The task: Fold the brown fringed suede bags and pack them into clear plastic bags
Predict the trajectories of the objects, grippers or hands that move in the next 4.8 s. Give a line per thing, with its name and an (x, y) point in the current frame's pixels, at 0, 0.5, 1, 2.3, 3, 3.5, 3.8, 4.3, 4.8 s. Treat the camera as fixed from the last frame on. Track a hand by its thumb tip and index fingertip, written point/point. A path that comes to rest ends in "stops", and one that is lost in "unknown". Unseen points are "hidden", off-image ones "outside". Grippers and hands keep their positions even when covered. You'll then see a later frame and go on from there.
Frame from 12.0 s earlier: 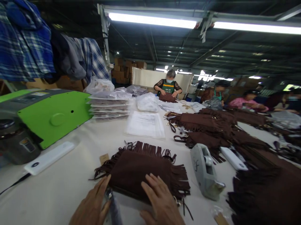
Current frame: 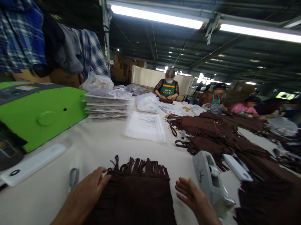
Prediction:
brown fringed suede bag with tag and strap: (139, 197) (137, 187) (136, 185) (126, 203) (129, 200) (123, 206) (125, 198) (121, 198) (122, 211)
left hand: (107, 179)/(108, 178) (116, 155)/(113, 165) (118, 159)/(118, 166) (100, 187)/(107, 184) (99, 178)/(107, 178) (98, 180)/(106, 173) (97, 172)/(103, 169) (92, 173)/(97, 170) (101, 181)/(109, 171)
right hand: (187, 181)/(176, 182) (162, 160)/(158, 169) (155, 161)/(150, 167) (136, 223)/(130, 209) outside (122, 191)/(114, 193) (118, 168)/(110, 165) (111, 170)/(110, 170) (104, 200)/(100, 198)

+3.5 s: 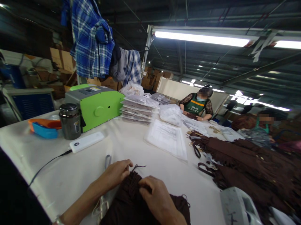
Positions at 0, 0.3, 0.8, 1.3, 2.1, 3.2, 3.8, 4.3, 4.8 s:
brown fringed suede bag with tag and strap: (143, 205) (144, 199) (141, 197) (141, 210) (156, 218) (152, 218) (152, 217) (149, 215) (147, 215)
left hand: (126, 172)/(131, 168) (124, 164)/(128, 163) (122, 163)/(124, 162) (127, 173)/(133, 167) (131, 200)/(139, 194) (152, 211)/(163, 206) (155, 206)/(166, 203) (165, 223)/(179, 219) (162, 217)/(176, 213)
right hand: (144, 190)/(138, 189) (142, 167)/(135, 162) (134, 166)/(134, 166) (128, 191)/(125, 188) (201, 203)/(193, 197) outside (178, 214)/(170, 212) (191, 210)/(181, 198) outside/(177, 221)

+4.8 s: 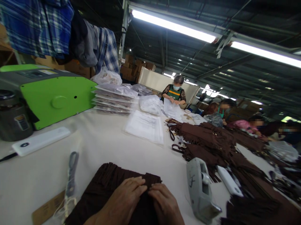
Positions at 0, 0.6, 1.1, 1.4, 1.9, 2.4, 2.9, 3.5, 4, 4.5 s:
brown fringed suede bag with tag and strap: (120, 199) (120, 201) (121, 200) (122, 199) (120, 201) (120, 202) (121, 188) (120, 187) (121, 190) (117, 193)
left hand: (135, 196)/(148, 190) (132, 193)/(145, 185) (133, 205)/(142, 203) (130, 206)/(141, 204) (123, 217)/(132, 213) outside/(77, 201) (109, 212)/(117, 184) (51, 190)/(66, 176) (52, 215)/(56, 213) (52, 210)/(62, 205)
right hand: (157, 196)/(148, 196) (151, 194)/(144, 191) (157, 174)/(147, 168) (154, 176)/(142, 172) (148, 210)/(140, 204) (127, 222)/(122, 206) (125, 215)/(126, 187) outside/(80, 208) outside outside

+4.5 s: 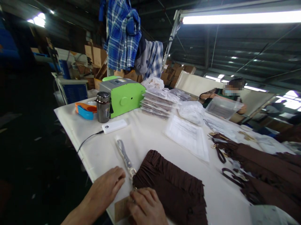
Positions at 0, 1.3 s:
right hand: (131, 208)/(128, 203) (158, 157)/(157, 150)

